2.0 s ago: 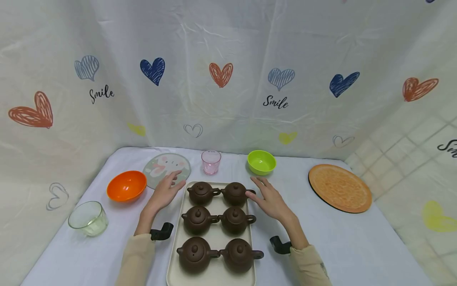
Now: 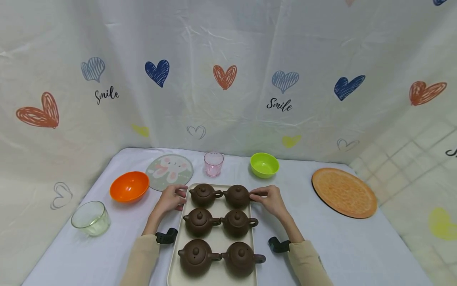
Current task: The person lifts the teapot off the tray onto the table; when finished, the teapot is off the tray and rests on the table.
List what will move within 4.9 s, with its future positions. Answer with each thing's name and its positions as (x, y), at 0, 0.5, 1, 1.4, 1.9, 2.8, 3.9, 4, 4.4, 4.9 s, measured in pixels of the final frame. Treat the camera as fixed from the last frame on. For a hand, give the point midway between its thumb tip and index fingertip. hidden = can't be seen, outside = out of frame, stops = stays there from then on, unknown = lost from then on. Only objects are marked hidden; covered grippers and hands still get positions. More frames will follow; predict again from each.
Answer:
small brown clay teapot: (238, 196) (243, 192) (271, 189) (289, 190) (299, 196) stops
right hand: (256, 196) (263, 192) (291, 189) (311, 192) (321, 197) (322, 197) (255, 180) (248, 181) (230, 185) (220, 193)

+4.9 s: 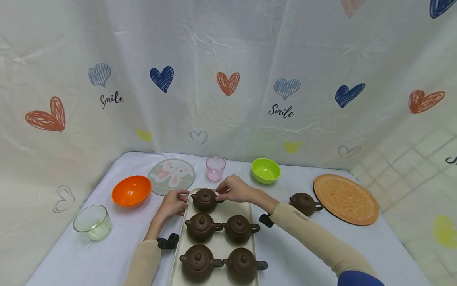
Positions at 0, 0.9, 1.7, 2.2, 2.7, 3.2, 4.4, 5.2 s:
small brown clay teapot: (205, 199) (205, 200) (206, 198) (223, 186) (250, 190) (261, 195) (265, 202) (265, 202)
right hand: (222, 197) (223, 201) (224, 197) (242, 186) (269, 190) (279, 195) (283, 202) (271, 197)

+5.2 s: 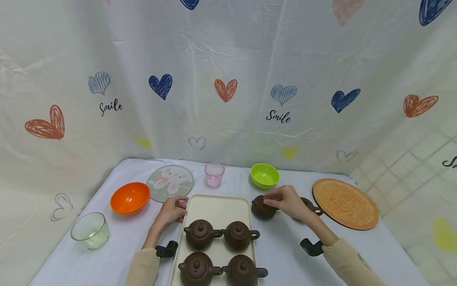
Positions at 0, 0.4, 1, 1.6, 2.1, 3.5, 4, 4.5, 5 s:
medium brown clay teapot: (237, 235) (237, 235) (237, 235) (238, 236) (238, 235) (277, 229) (299, 233) (308, 237) (310, 239)
right hand: (270, 201) (256, 218) (252, 230) (256, 236) (256, 236) (298, 228) (320, 233) (330, 237) (331, 238)

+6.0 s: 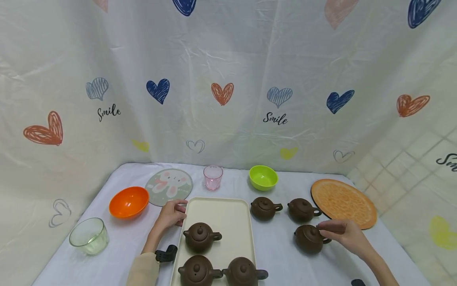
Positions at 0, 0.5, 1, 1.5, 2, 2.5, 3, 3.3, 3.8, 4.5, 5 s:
medium brown clay teapot: (199, 237) (199, 237) (199, 237) (199, 237) (200, 237) (199, 237) (200, 238) (200, 237) (207, 235) (242, 230) (260, 231)
right hand: (325, 229) (278, 221) (242, 229) (229, 242) (225, 240) (220, 239) (219, 238) (220, 236) (227, 232) (262, 229) (279, 231)

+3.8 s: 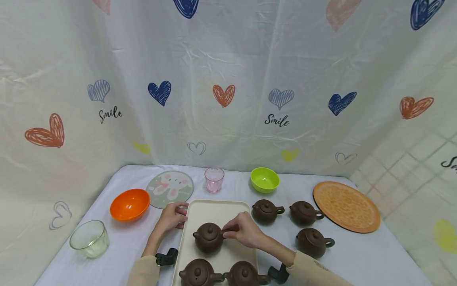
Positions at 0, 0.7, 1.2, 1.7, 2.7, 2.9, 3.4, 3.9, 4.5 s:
medium brown clay teapot: (208, 238) (244, 233) (261, 235) (266, 236) stops
right hand: (229, 235) (264, 232) (281, 234) (286, 235) (288, 237) (288, 238) (287, 236) (284, 229) (265, 263)

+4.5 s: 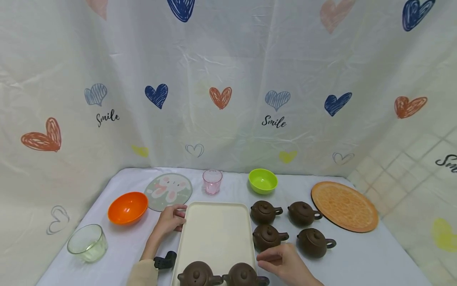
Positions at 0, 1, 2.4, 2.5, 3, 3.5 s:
large brown clay teapot: (242, 278) (242, 277) (247, 273) (249, 273) (272, 269) (295, 271)
right hand: (264, 263) (265, 284) (268, 273) (270, 272) (294, 267) (318, 270)

